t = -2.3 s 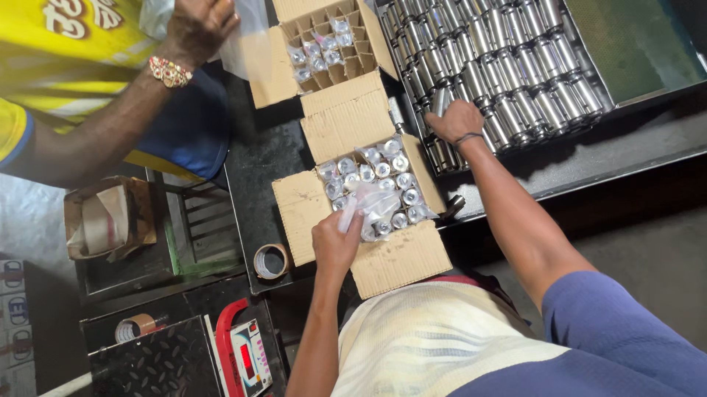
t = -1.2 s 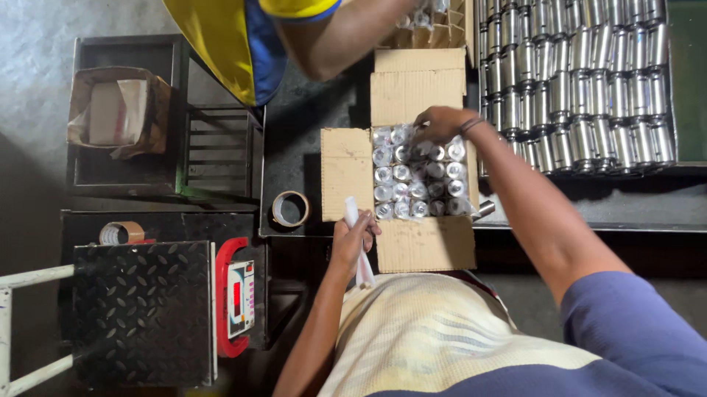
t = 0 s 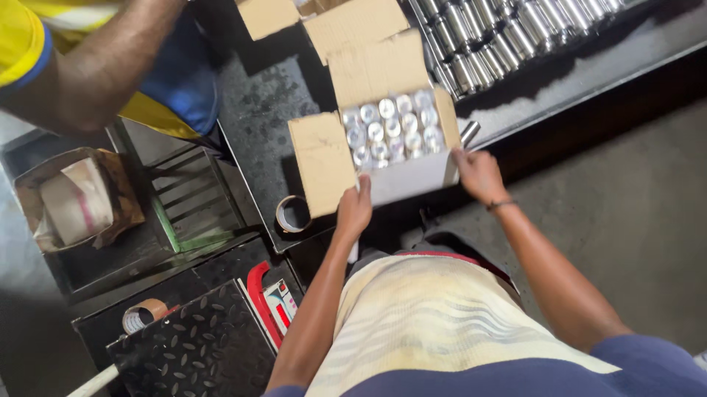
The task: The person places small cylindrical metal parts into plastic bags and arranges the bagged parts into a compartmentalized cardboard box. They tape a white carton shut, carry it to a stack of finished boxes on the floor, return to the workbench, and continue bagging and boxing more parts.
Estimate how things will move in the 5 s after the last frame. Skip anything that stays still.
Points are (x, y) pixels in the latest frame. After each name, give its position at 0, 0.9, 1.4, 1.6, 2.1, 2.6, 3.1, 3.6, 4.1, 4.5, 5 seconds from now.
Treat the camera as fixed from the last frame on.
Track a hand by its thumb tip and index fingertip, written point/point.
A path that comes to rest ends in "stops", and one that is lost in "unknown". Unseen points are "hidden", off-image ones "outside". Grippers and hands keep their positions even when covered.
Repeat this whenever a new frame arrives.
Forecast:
white cardboard carton with blue print: (394, 141) (389, 177) (387, 174) (391, 161) (393, 171) (392, 170) (392, 170) (390, 170) (389, 176) (391, 177) (389, 169)
brown packing tape roll: (294, 214) (294, 214) (294, 214) (292, 215) (402, 155) (403, 159) (402, 158) (398, 156) (379, 152) (399, 244) (391, 234)
bundle of plastic bags: (355, 245) (356, 197) (377, 209) (383, 201) (407, 193) (366, 219) (366, 221) (382, 202) (379, 196) (387, 254) hidden
left hand: (369, 175)/(365, 194) (369, 184)/(364, 153) (393, 196)/(383, 177) (405, 185)/(393, 168) (411, 188)/(398, 171) (408, 185)/(392, 169) (401, 192)/(390, 169) (399, 194)/(383, 167) (402, 173)/(377, 179) (418, 235)/(398, 235) (397, 231)/(386, 232)
right hand: (450, 149)/(456, 163) (426, 180)/(430, 150) (406, 174)/(387, 170) (313, 222)/(298, 215) (417, 168)/(407, 156) (383, 140)/(390, 142) (402, 159)/(391, 147) (385, 149)/(396, 138) (360, 134)/(373, 130) (337, 151)/(353, 141) (381, 212)/(384, 209)

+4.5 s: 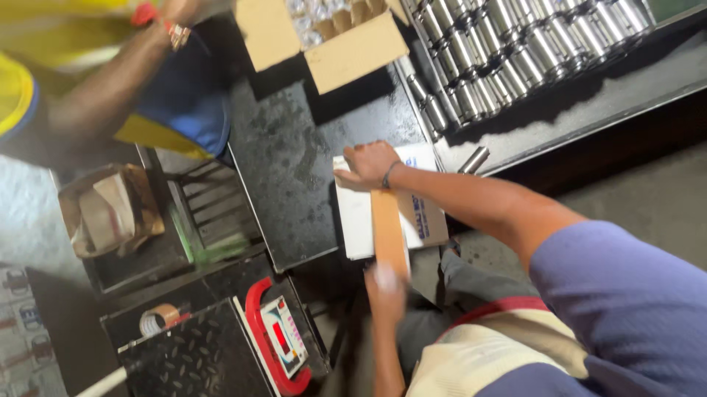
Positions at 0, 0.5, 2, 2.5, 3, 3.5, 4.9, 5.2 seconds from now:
white cardboard carton with blue print: (391, 202) (387, 195) (414, 210) (318, 279) (221, 350) (212, 353) outside outside
brown packing tape roll: (390, 276) (392, 260) (272, 236) stops
bundle of plastic bags: (386, 280) hidden (372, 283) (337, 348) (301, 386) outside hidden hidden
left hand: (418, 263)/(398, 260) (403, 252)/(392, 252) (369, 254)/(378, 261) (336, 349)/(352, 341) (293, 384)/(293, 377) outside (673, 335)/(645, 330) outside
right hand: (337, 173)/(357, 162) (379, 238)/(383, 234) (429, 151)/(424, 152) (272, 208)/(275, 219) (168, 312)/(173, 307) (131, 312)/(145, 330) outside outside

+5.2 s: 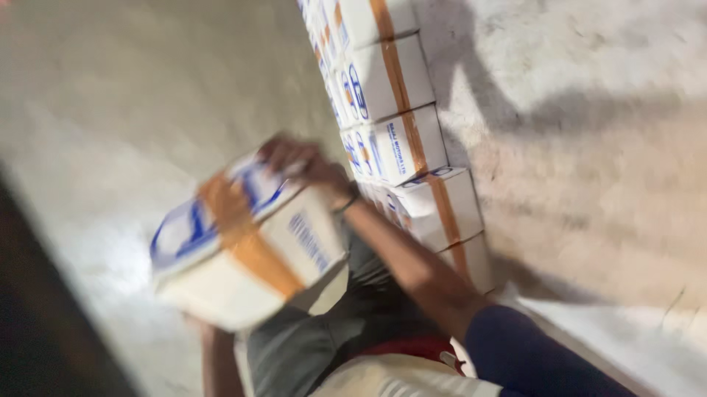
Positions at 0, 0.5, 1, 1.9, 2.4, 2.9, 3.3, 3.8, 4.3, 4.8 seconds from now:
white cardboard carton with blue print: (250, 243) (412, 148) hidden hidden hidden hidden hidden hidden hidden hidden
bundle of plastic bags: hidden (397, 183) (289, 390) hidden hidden outside outside outside outside outside
left hand: (198, 288)/(202, 273) (408, 182)/(409, 196) (288, 379)/(290, 370) outside outside outside outside outside outside outside
right hand: (297, 189)/(293, 182) (425, 128)/(429, 125) (287, 227)/(303, 214) outside outside outside outside outside outside outside

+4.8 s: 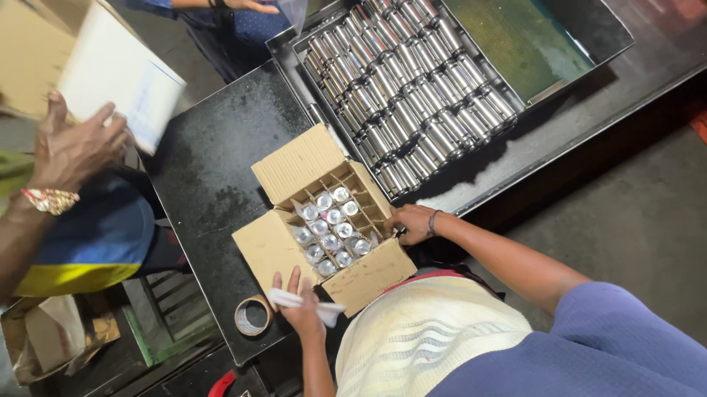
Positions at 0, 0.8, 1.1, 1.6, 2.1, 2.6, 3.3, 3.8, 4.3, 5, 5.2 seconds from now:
bundle of plastic bags: (305, 305) (346, 230) (375, 246) (340, 236) (371, 246) (351, 281) (354, 260) (368, 253) (351, 229) (349, 274) (335, 295)
shiny metal cylinder: hidden hidden hidden (402, 121) (373, 226) (364, 234) hidden hidden hidden hidden hidden
clear plastic bag: hidden (381, 233) (383, 227) (366, 217) (371, 223) (363, 232) hidden hidden hidden hidden hidden
shiny metal cylinder: hidden hidden hidden hidden hidden hidden hidden hidden (412, 194) (379, 258) (364, 234)
clear plastic bag: hidden hidden hidden hidden hidden hidden hidden (386, 241) (370, 226) (377, 259) (350, 240)
left hand: (310, 279)/(281, 271) (357, 230)/(351, 226) (375, 243)/(369, 238) (351, 231)/(347, 235) (373, 226)/(377, 226) (341, 253)/(345, 247) (341, 242)/(342, 235) (373, 232)/(351, 221) (363, 226)/(360, 230) (346, 250)/(348, 248) (325, 265)/(330, 261)
right hand: (403, 241)/(390, 233) (382, 232)/(386, 216) (389, 225)/(382, 203) (396, 133)/(415, 125) (388, 216)/(381, 204) (378, 237)/(375, 220) (361, 246)/(367, 236) (392, 239)/(378, 210) (425, 180)/(419, 197) (385, 246)/(367, 251) (366, 239)/(365, 221)

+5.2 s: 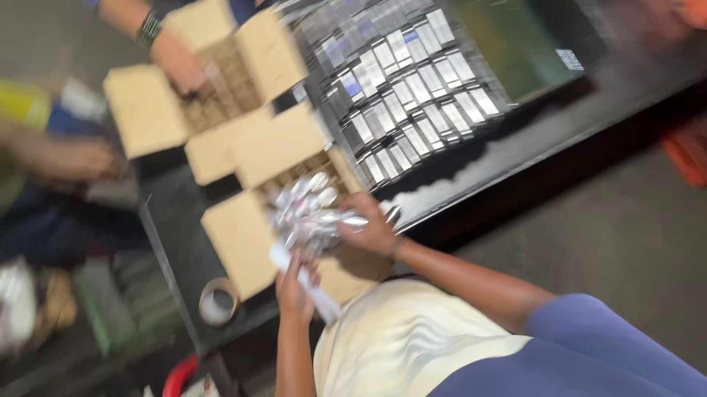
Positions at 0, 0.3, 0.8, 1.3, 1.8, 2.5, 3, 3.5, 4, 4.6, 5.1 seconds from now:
bundle of plastic bags: (304, 282) (299, 286) (302, 272) (321, 226) (317, 220) (336, 233) (327, 239) (335, 217) (330, 232) (319, 264) (331, 245)
shiny metal cylinder: (337, 222) (315, 209) hidden hidden hidden hidden hidden hidden hidden hidden hidden
clear plastic bag: (323, 226) (313, 208) hidden hidden hidden hidden hidden hidden hidden hidden hidden
shiny metal cylinder: hidden hidden hidden hidden (396, 151) (397, 237) (406, 237) (407, 244) (369, 205) (352, 205) hidden
clear plastic bag: hidden hidden hidden (340, 230) (342, 209) (406, 237) (413, 238) (415, 247) (371, 206) (351, 205) hidden
left hand: (296, 251)/(301, 247) (289, 255)/(292, 254) (302, 245)/(302, 239) (333, 225)/(332, 230) (327, 215)/(322, 222) (356, 224)/(353, 216) (357, 242)/(354, 239) (358, 227)/(360, 223) (354, 232)/(356, 231) (312, 246)/(309, 235) (327, 218)/(325, 215)
right hand: (339, 226)/(339, 208) (322, 208)/(324, 200) (315, 227)/(318, 225) (344, 239)/(345, 215) (398, 163)/(407, 171) (410, 234)/(398, 230) (421, 230)/(410, 228) (421, 239)/(410, 236) (382, 200)/(371, 195) (366, 208)/(358, 202) (347, 203)/(352, 208)

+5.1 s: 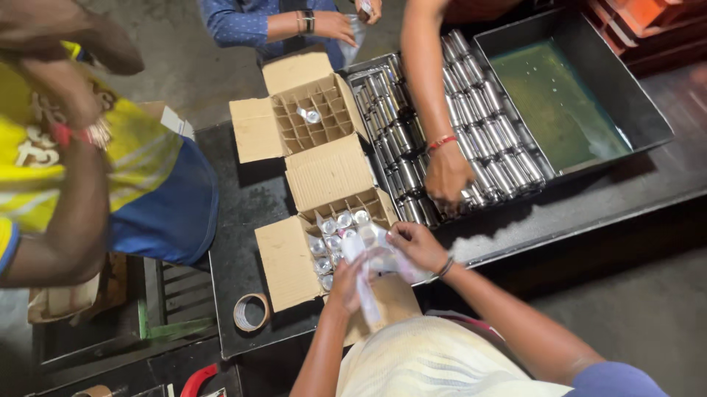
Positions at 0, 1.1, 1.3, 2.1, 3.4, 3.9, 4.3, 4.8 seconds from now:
bundle of plastic bags: (362, 281) (359, 263) (405, 280) (356, 299) (336, 279) (382, 301) (355, 273) (367, 296)
shiny metal cylinder: hidden (429, 238) (380, 263) (389, 246) hidden hidden hidden hidden
clear plastic bag: (389, 256) (372, 248) (371, 260) (387, 246) hidden hidden hidden hidden
shiny metal cylinder: hidden hidden hidden hidden hidden (422, 217) (425, 222) (379, 280)
clear plastic bag: hidden hidden hidden hidden (413, 271) (403, 283) (381, 265) (380, 281)
left hand: (364, 254)/(362, 251) (370, 260)/(365, 261) (394, 286)/(406, 270) (352, 269)/(360, 276) (342, 267)/(347, 272) (399, 278)/(395, 285) (366, 270)/(358, 279) (373, 274)/(375, 273)
right hand: (386, 242)/(389, 248) (442, 232)/(438, 244) (413, 274)/(397, 256) (397, 248)/(391, 236) (427, 263)/(420, 263) (404, 281)/(400, 253) (417, 236)/(429, 239) (397, 282)/(391, 274)

